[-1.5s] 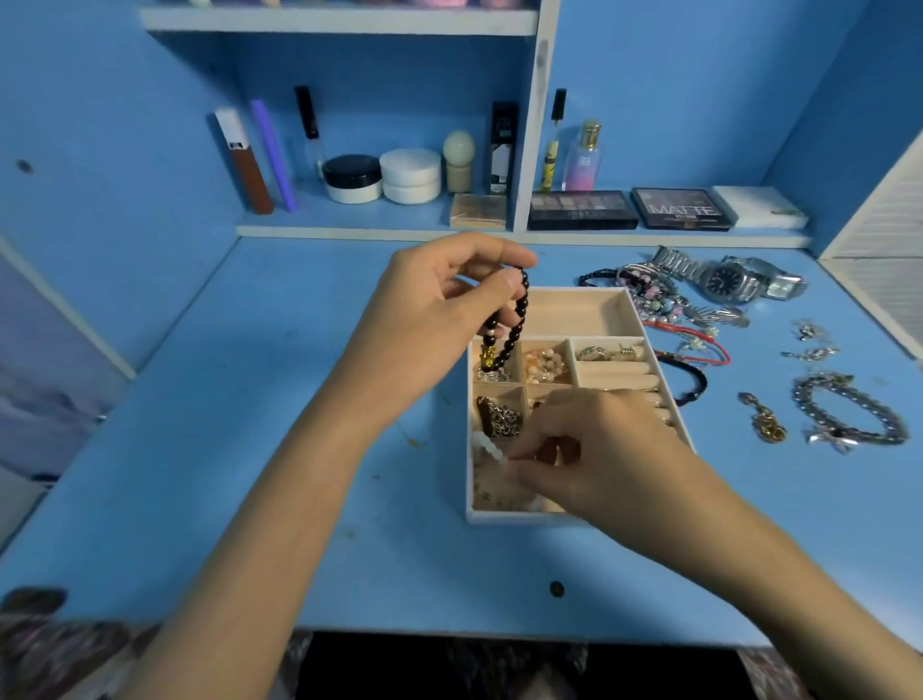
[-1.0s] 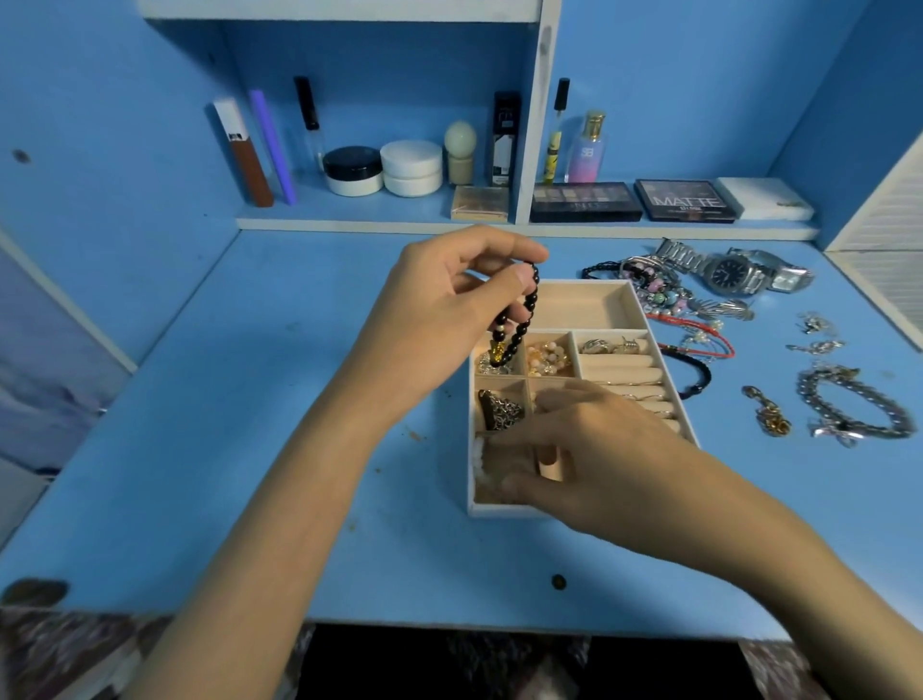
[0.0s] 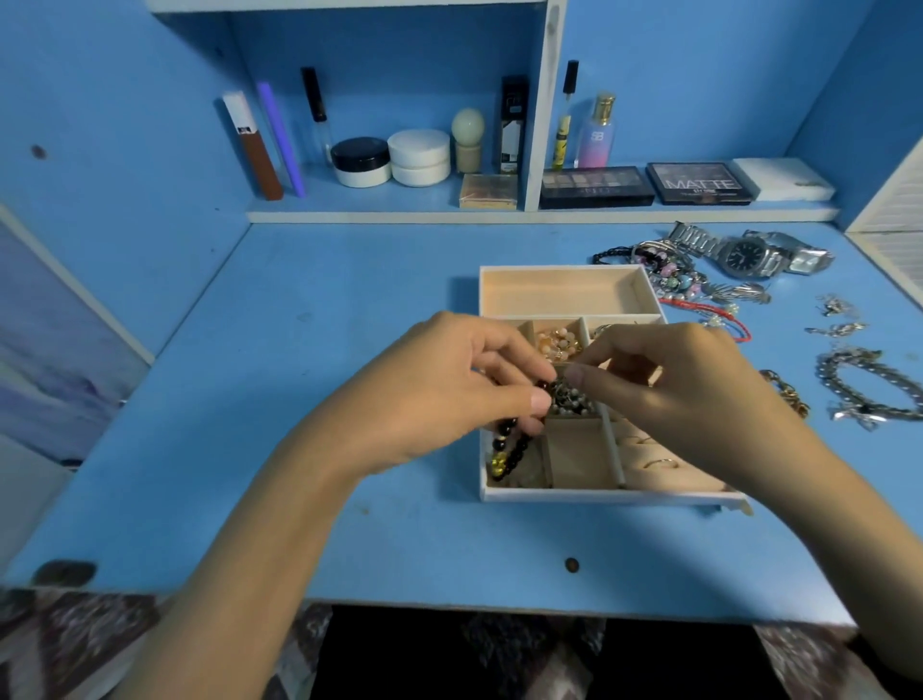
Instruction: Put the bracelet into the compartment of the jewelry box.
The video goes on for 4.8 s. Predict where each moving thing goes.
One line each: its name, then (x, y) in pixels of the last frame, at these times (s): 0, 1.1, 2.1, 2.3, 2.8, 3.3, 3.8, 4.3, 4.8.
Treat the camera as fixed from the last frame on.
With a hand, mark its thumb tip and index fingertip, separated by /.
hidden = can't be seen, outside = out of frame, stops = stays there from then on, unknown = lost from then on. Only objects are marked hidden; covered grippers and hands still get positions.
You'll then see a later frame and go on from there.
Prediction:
black bead bracelet with gold charm: (515, 437) (531, 443) (519, 462) (527, 446) stops
gold chain bracelet: (786, 391) (786, 391) (786, 391) (786, 391) (786, 391) (795, 398) (816, 331) (783, 287) (591, 287)
gray bead bracelet: (874, 385) (874, 385) (874, 385) (874, 385) (874, 385) (896, 375) (919, 348) outside (704, 316)
left hand: (556, 401)/(564, 386) (532, 460)/(531, 442) (531, 329)/(521, 327) (594, 313)/(589, 313) (791, 390)/(822, 367) (809, 402)/(799, 392) (862, 300)/(850, 296) (812, 241)/(810, 236) (605, 266)/(600, 256)
right hand: (563, 373)/(566, 385) (556, 413)/(533, 414) (529, 469)/(496, 467) (555, 442)/(528, 435) (850, 370)/(829, 366) (885, 403)/(855, 391) (920, 341)/(916, 337) outside (705, 286)/(709, 282)

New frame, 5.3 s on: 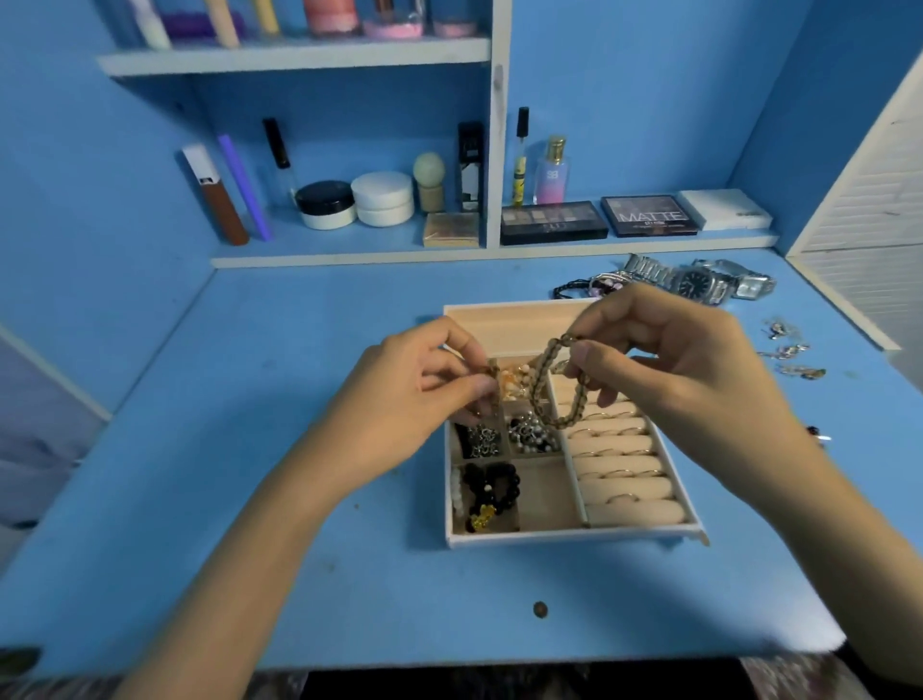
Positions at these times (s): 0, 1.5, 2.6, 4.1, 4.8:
gray bead bracelet: (558, 381) (470, 425) (464, 429) hidden (486, 437)
left hand: (490, 384)/(484, 374) (427, 350)/(448, 330) (431, 352)/(454, 334) (633, 352)/(667, 337) (817, 434)/(812, 427)
right hand: (569, 351)/(570, 346) (483, 429)/(472, 424) (474, 424)/(452, 419) (680, 392)/(644, 386) (866, 387)/(836, 351)

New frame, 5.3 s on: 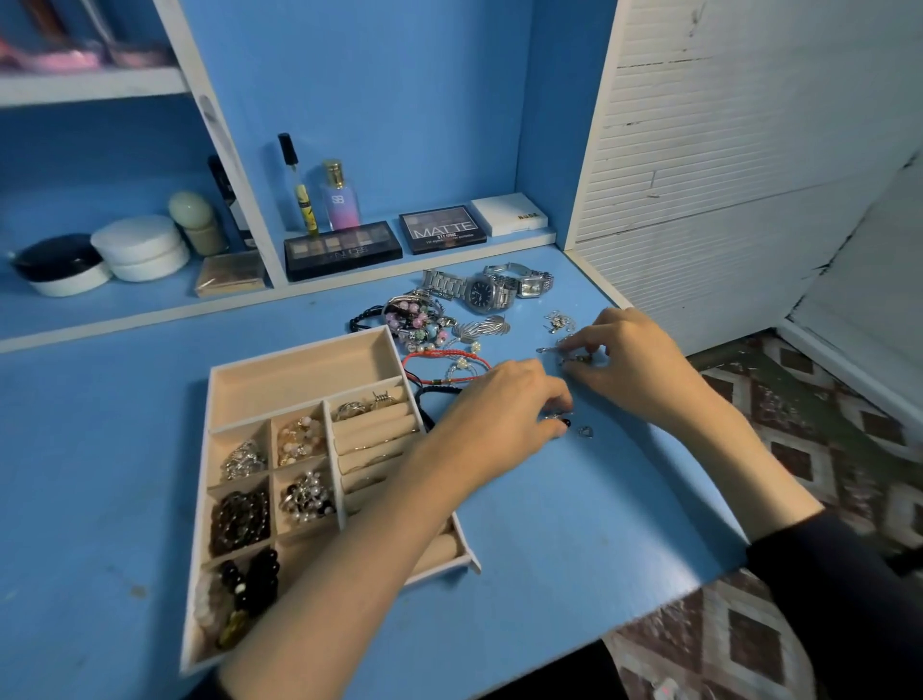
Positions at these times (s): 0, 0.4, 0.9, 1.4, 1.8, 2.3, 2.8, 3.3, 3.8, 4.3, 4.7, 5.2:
silver bow earring with black bead: (565, 423) (547, 427) (491, 372) (306, 382) (281, 463) (272, 510) hidden hidden hidden hidden hidden hidden
silver ornate earring: (575, 357) (573, 349) (551, 336) (398, 389) (326, 441) (321, 496) (287, 573) (324, 563) stops
silver crystal drop earring: (551, 349) (551, 349) (551, 349) (551, 349) (551, 349) (551, 349) (551, 349) (551, 349) (551, 349) (551, 349) (567, 340) (534, 345)
left hand: (569, 418)/(572, 404) (531, 410)/(549, 402) (490, 360)/(506, 346) (323, 373)/(335, 347) (305, 463)/(316, 435) (301, 489)/(320, 461) (284, 455)/(294, 442) (287, 450)/(298, 437) (396, 389)/(411, 384) (556, 345)/(552, 324) (558, 342)/(563, 348) (524, 325)/(525, 330)
right hand: (566, 360)/(557, 345) (570, 348)/(570, 352) (559, 313)/(555, 321) (400, 366)/(393, 372) (333, 430)/(327, 436) (318, 479)/(317, 489) (285, 560)/(277, 570) (319, 539)/(329, 543) (459, 403)/(454, 409) (600, 318)/(578, 304) (599, 318)/(579, 304) (592, 311)/(576, 303)

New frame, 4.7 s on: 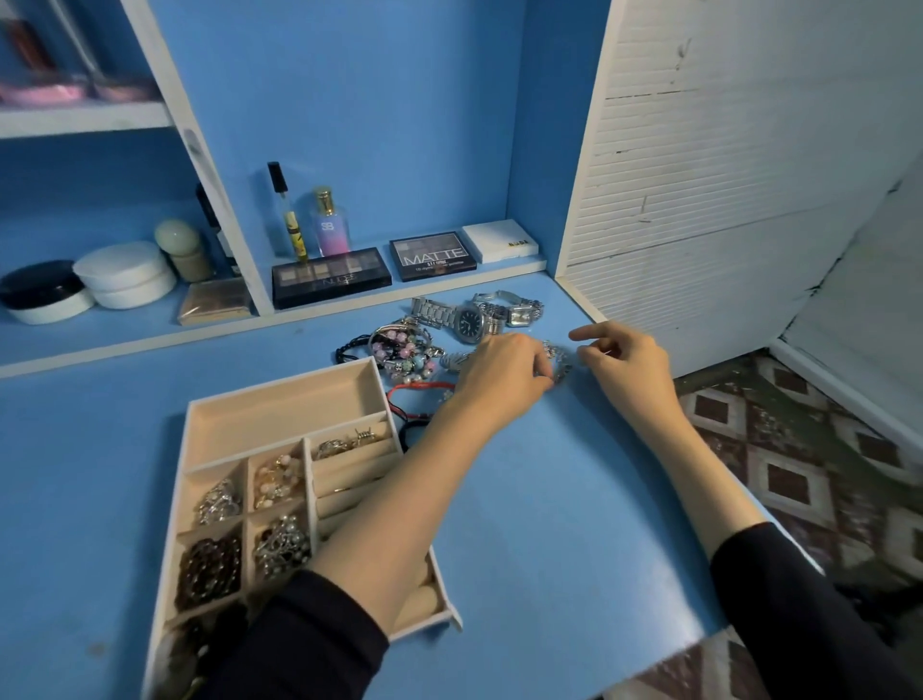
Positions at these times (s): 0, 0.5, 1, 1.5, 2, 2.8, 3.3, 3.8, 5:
silver crystal drop earring: (557, 372) (522, 378) (499, 355) (492, 359) (457, 364) (270, 469) (251, 503) (255, 641) (293, 632)
small silver cluster earring: (554, 351) (554, 351) (547, 353) (547, 351) (539, 341) (279, 574) (278, 628) hidden hidden
left hand: (547, 374)/(552, 380) (512, 357)/(514, 361) (497, 318)/(503, 329) (488, 325)/(493, 332) (459, 320)/(462, 329) (271, 427)/(264, 433) (251, 467)/(250, 465) (272, 594)/(277, 593) (346, 524)/(355, 530)
right hand: (589, 349)/(569, 335) (582, 341)/(566, 334) (546, 349)/(538, 338) (554, 349)/(557, 351) (548, 328)/(545, 339) (282, 551)/(283, 573) (285, 557)/(288, 553) (350, 482)/(336, 490) (485, 392)/(457, 395)

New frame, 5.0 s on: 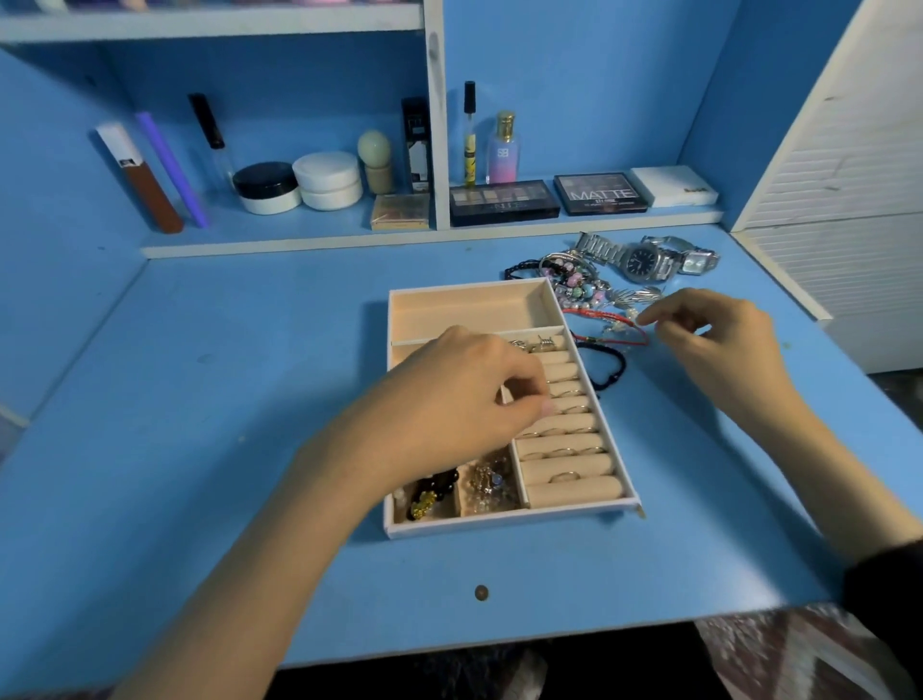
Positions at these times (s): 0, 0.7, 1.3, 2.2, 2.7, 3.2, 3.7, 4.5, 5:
silver hoop earring with pearl: (616, 328) hidden hidden (607, 283) (461, 315) (419, 356) (426, 372) (413, 377) (413, 377)
silver hoop earring with pearl: hidden (628, 314) (665, 275) (645, 290) (576, 314) (494, 333) (481, 326) (414, 363) (416, 367)
left hand: (562, 400)/(561, 410) (603, 313)/(614, 313) (627, 324)/(620, 322) (599, 277)/(609, 269) (457, 307)/(462, 299) (415, 338)/(424, 337) (432, 349)/(443, 348) (372, 306)/(394, 292) (369, 303)/(389, 287)
right hand: (667, 325)/(638, 322) (636, 314)/(626, 301) (672, 275)/(674, 284) (652, 286)/(650, 291) (592, 303)/(588, 304) (515, 326)/(508, 324) (497, 316)/(494, 314) (417, 351)/(412, 348) (417, 347)/(425, 345)

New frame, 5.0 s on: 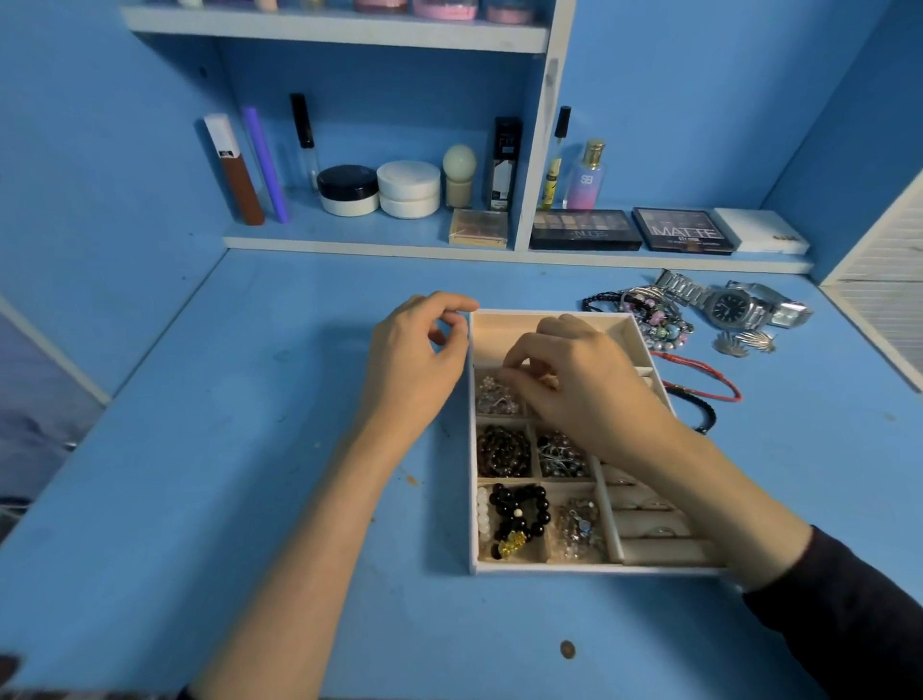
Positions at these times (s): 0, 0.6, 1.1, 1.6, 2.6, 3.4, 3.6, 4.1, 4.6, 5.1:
silver wing-shaped earring: (730, 345) (730, 345) (730, 345) (729, 344) (609, 335) (564, 393) (567, 426) (580, 505) (569, 517) (569, 511)
silver wing-shaped earring: (756, 341) (756, 341) (756, 341) (783, 319) (714, 336) (571, 528) (577, 538) stops
left hand: (456, 321)/(479, 307) (646, 322)/(667, 318) (725, 335)/(741, 334) (739, 338)/(739, 323) (620, 340)/(623, 344) (584, 399)/(586, 405) (594, 433)/(598, 434) (595, 522)/(606, 517) (564, 489)/(609, 502) (508, 350)/(533, 328)
right hand: (502, 372)/(509, 371) (761, 340)/(750, 340) (769, 340)/(768, 334) (792, 328)/(789, 330) (724, 336)/(731, 344) (583, 530)/(581, 537) (619, 490)/(597, 489) (656, 423)/(655, 440) (657, 428)/(647, 441) (673, 375)/(662, 381)

